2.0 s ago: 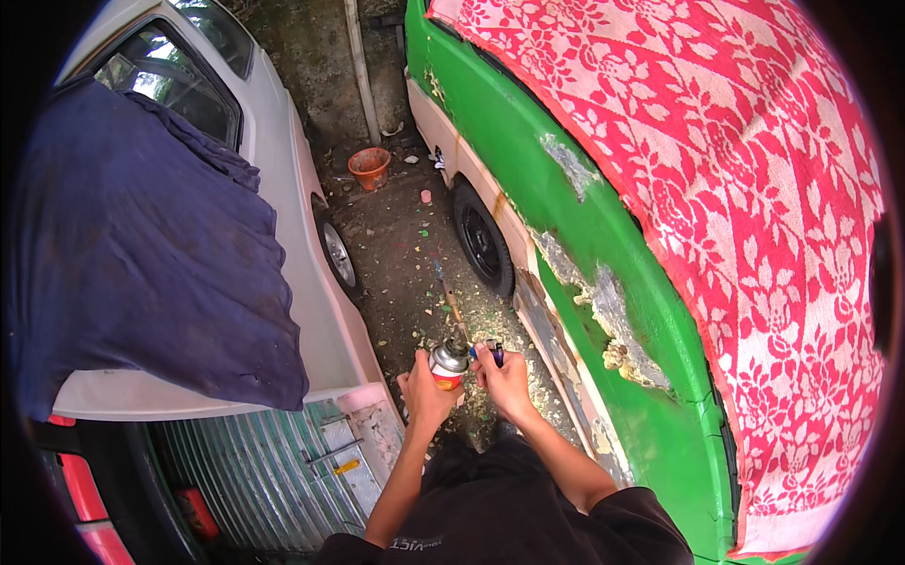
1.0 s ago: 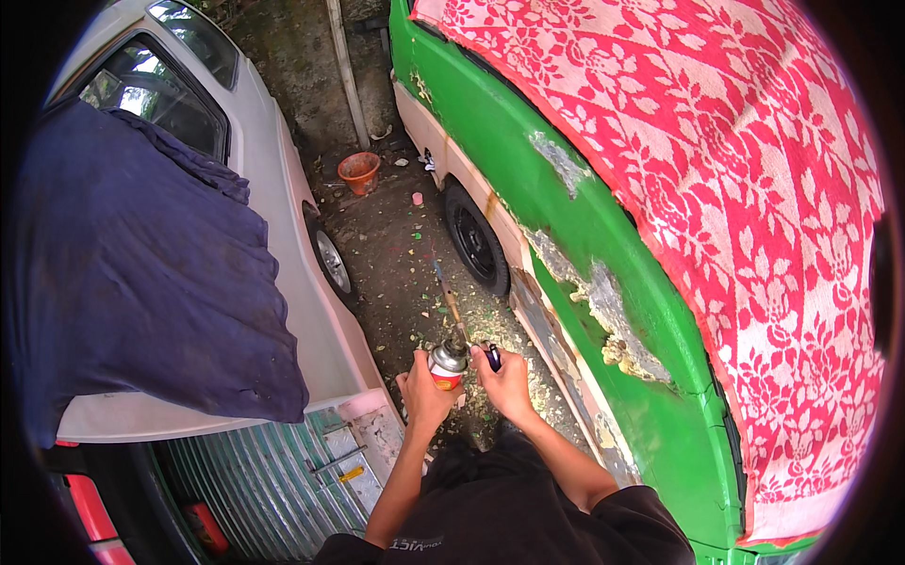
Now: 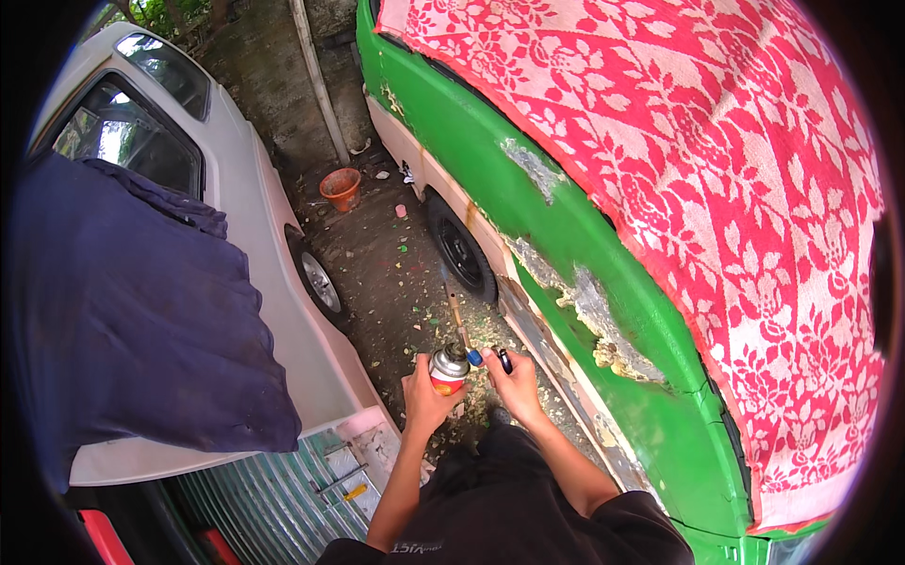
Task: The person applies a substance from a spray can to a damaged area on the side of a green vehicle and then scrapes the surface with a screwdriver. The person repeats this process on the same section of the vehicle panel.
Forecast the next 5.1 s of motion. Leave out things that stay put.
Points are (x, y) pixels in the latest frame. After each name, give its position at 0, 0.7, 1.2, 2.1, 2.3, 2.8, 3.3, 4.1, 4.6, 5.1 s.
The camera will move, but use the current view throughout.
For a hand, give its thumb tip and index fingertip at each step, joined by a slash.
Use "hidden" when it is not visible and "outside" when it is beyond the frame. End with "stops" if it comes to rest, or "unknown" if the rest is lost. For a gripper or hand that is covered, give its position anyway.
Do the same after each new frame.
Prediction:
gas canister with torch head: (448, 371) (504, 312) (525, 272) (519, 258) (527, 265) (534, 267) (529, 261) (532, 271) (530, 260) (529, 260)
blue lighter: (505, 362) (567, 324) (576, 323) (572, 320) (576, 321) stops
left hand: (469, 387)/(437, 364) (524, 318)/(510, 300) (546, 283)/(533, 270) (543, 270)/(529, 258) (548, 275)/(534, 261) (557, 277)/(541, 263) (550, 272)/(536, 257) (553, 281)/(542, 268) (553, 271)/(539, 259) (552, 270)/(538, 256)
right hand: (485, 350)/(480, 366) (574, 295)/(556, 309) (587, 296)/(567, 308) stops

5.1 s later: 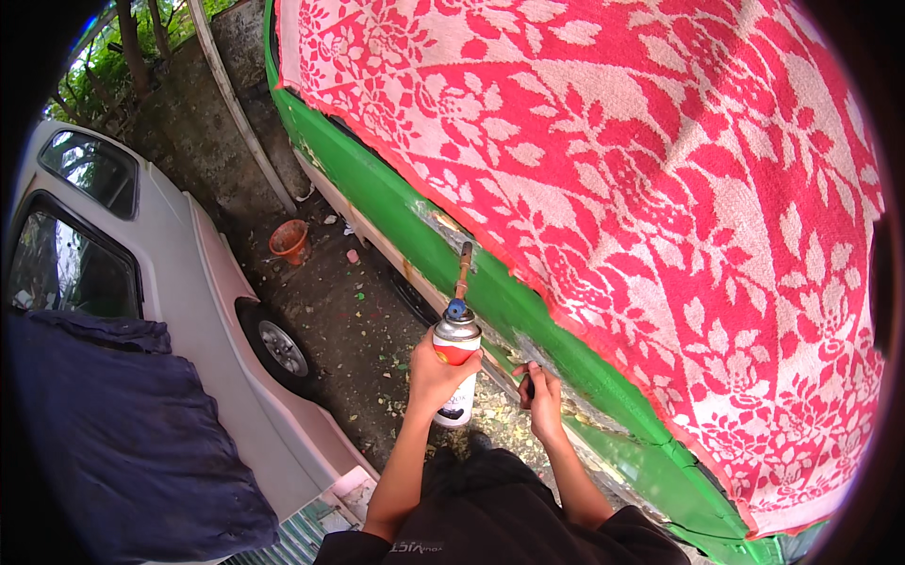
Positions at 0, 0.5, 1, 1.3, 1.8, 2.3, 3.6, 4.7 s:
gas canister with torch head: (455, 346) (454, 341) (457, 345) (464, 353) (453, 356) (457, 363) (466, 364) (438, 358)
blue lighter: (526, 391) (526, 393) (529, 394) (528, 396) (531, 396) (591, 350) (571, 323) (557, 342)
red and pink floral blanket: (638, 179) (638, 179) (638, 179) (638, 179) (638, 179) (638, 179) (661, 181) (632, 180)
left hand: (481, 354)/(466, 338) (478, 351)/(462, 335) (481, 354)/(465, 339) (488, 364)/(471, 347) (477, 364)/(461, 347) (481, 370)/(466, 352) (490, 372)/(473, 353) (463, 362)/(447, 348)
right hand: (534, 361)/(515, 375) (536, 363)/(515, 377) (539, 366)/(519, 378) (539, 368)/(518, 380) (541, 366)/(521, 378) (582, 331)/(576, 368) (551, 313)/(560, 282) (535, 333)/(527, 319)

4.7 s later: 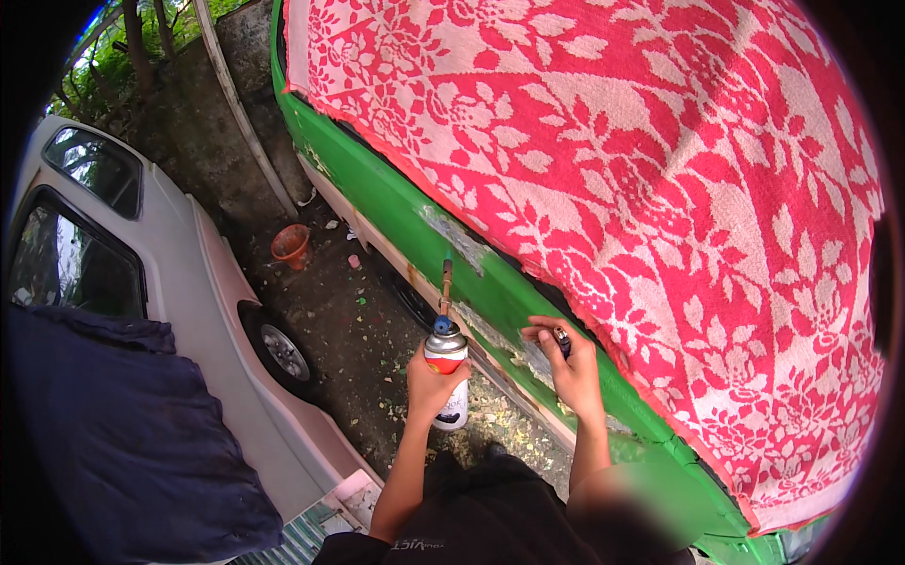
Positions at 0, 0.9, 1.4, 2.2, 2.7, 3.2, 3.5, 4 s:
gas canister with torch head: (445, 359) (453, 348) (463, 359) (409, 396) (407, 417) (421, 457) (411, 470) (407, 471)
blue lighter: (563, 342) (554, 362) (554, 366) (530, 381) (469, 401) (444, 436) (430, 451) (429, 445)
left hand: (470, 363)/(454, 350) (477, 354)/(461, 338) (483, 366)/(465, 347) (431, 398)/(415, 386) (430, 418)/(397, 409) (441, 458)/(403, 458) (429, 471)/(393, 473) (426, 473)/(386, 472)
right hand: (541, 333)/(534, 320) (535, 353)/(525, 347) (536, 358)/(526, 354) (520, 384)/(524, 382) (445, 404)/(453, 405) (427, 445)/(439, 443) (415, 459)/(428, 452) (412, 449)/(424, 464)

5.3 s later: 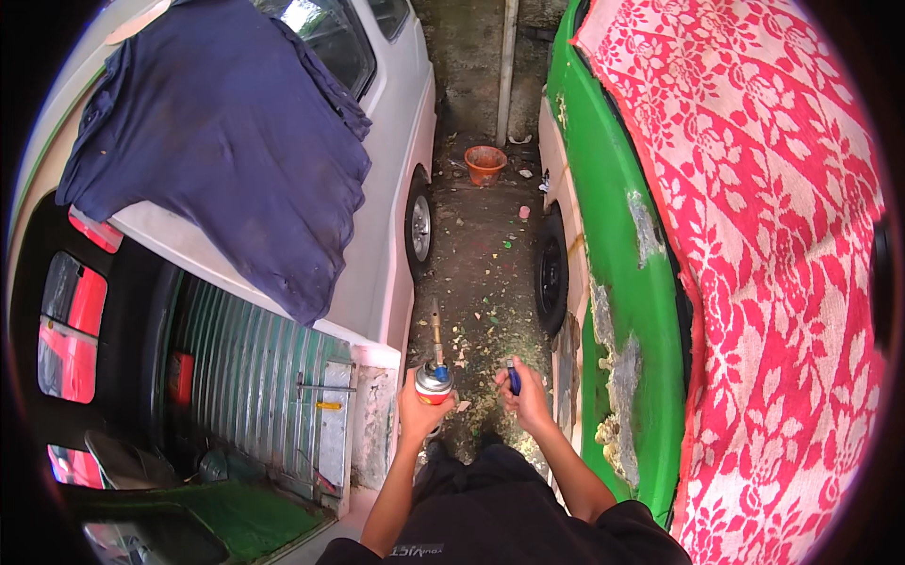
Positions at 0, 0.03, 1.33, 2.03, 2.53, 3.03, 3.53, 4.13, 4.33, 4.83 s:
gas canister with torch head: (433, 387) (429, 385) (307, 466) (324, 457) (324, 459) (321, 456) (321, 456) (321, 456) hidden hidden
blue lighter: (513, 380) (514, 377) (341, 424) (330, 423) (330, 423) (330, 423) (330, 423) (330, 423) (330, 423) hidden
yellow-handled screwdriver: (321, 405) (321, 405) (321, 405) (321, 405) (326, 402) (330, 407) (365, 364) (572, 333) (601, 322) (640, 318)
left hand: (454, 394)/(430, 373) (451, 394)/(427, 375) (319, 459)/(303, 462) (335, 452)/(316, 456) (337, 452)/(315, 455) (335, 466)/(297, 470) (331, 416)/(298, 399) (505, 345)/(506, 326) (535, 338)/(542, 322) (571, 311)/(581, 300)
right hand: (513, 356)/(498, 381) (514, 355)/(499, 380) (344, 428)/(341, 421) (338, 414)/(332, 405) (349, 407)/(337, 397) (348, 418)/(342, 405) (380, 387)/(382, 368) (553, 354)/(570, 346) (590, 343)/(606, 334) (623, 339)/(645, 322)

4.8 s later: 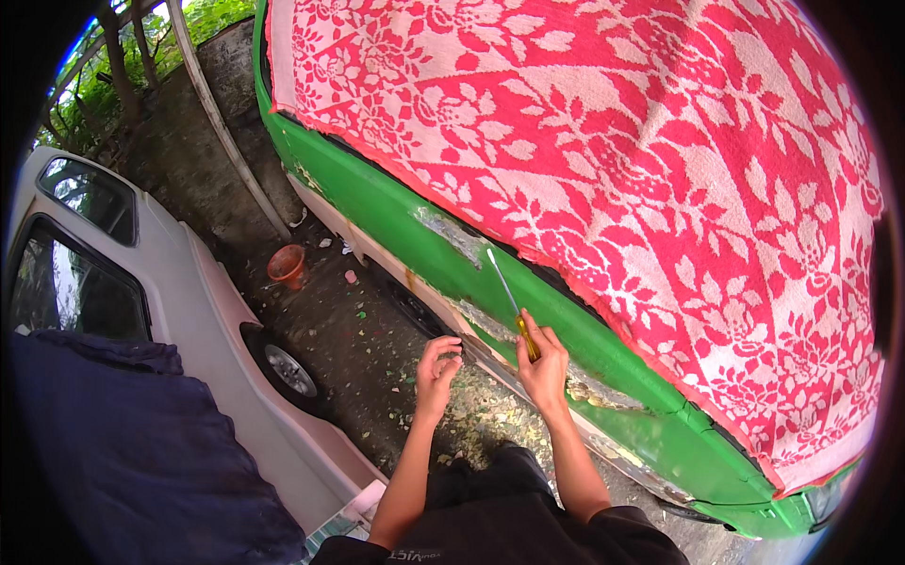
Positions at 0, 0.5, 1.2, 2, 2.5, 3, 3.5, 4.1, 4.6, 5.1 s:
yellow-handled screwdriver: (519, 316) (519, 307) (509, 304) (501, 298) (516, 311) (493, 289) (507, 306) (516, 308) (512, 306) (499, 289)
left hand: (460, 361)/(459, 344) (459, 350)/(458, 335) (457, 344)/(455, 329) (437, 352)/(436, 337) (450, 344)/(450, 329) (451, 345)/(451, 327) (444, 350)/(444, 333) (446, 351)/(448, 336) (443, 357)/(444, 342) (450, 359)/(451, 343)
right hand: (522, 339)/(526, 310) (520, 327)/(526, 298) (513, 334)/(517, 301) (504, 327)/(507, 295) (514, 337)/(519, 304) (499, 322)/(503, 290) (507, 337)/(514, 304) (516, 337)/(524, 302) (509, 332)/(514, 297) (504, 319)/(508, 286)

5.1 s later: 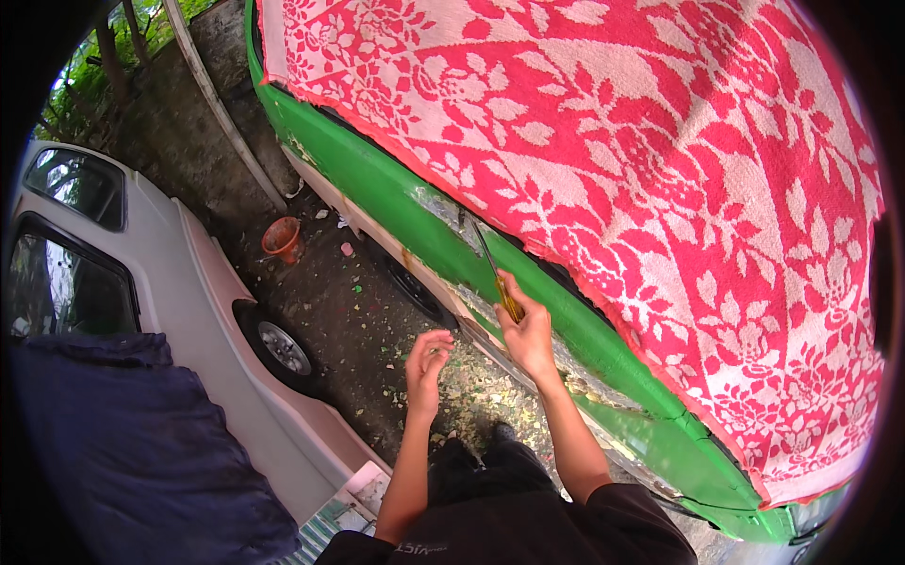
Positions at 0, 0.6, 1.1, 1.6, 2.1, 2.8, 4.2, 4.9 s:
yellow-handled screwdriver: (499, 280) (508, 302) (501, 296) (500, 293) (510, 301) (507, 302) (498, 291) (494, 280)
left hand: (444, 353)/(446, 335) (432, 357)/(434, 338) (429, 352)/(431, 334) (423, 352)/(425, 335) (434, 352)/(437, 335) (418, 348)/(421, 332) stops
right hand: (503, 312)/(508, 276) (505, 330)/(514, 296) (498, 326)/(508, 290) (497, 324)/(507, 289) (505, 327)/(514, 292) (500, 331)/(511, 298) (495, 319)/(506, 286) (493, 315)/(503, 283)

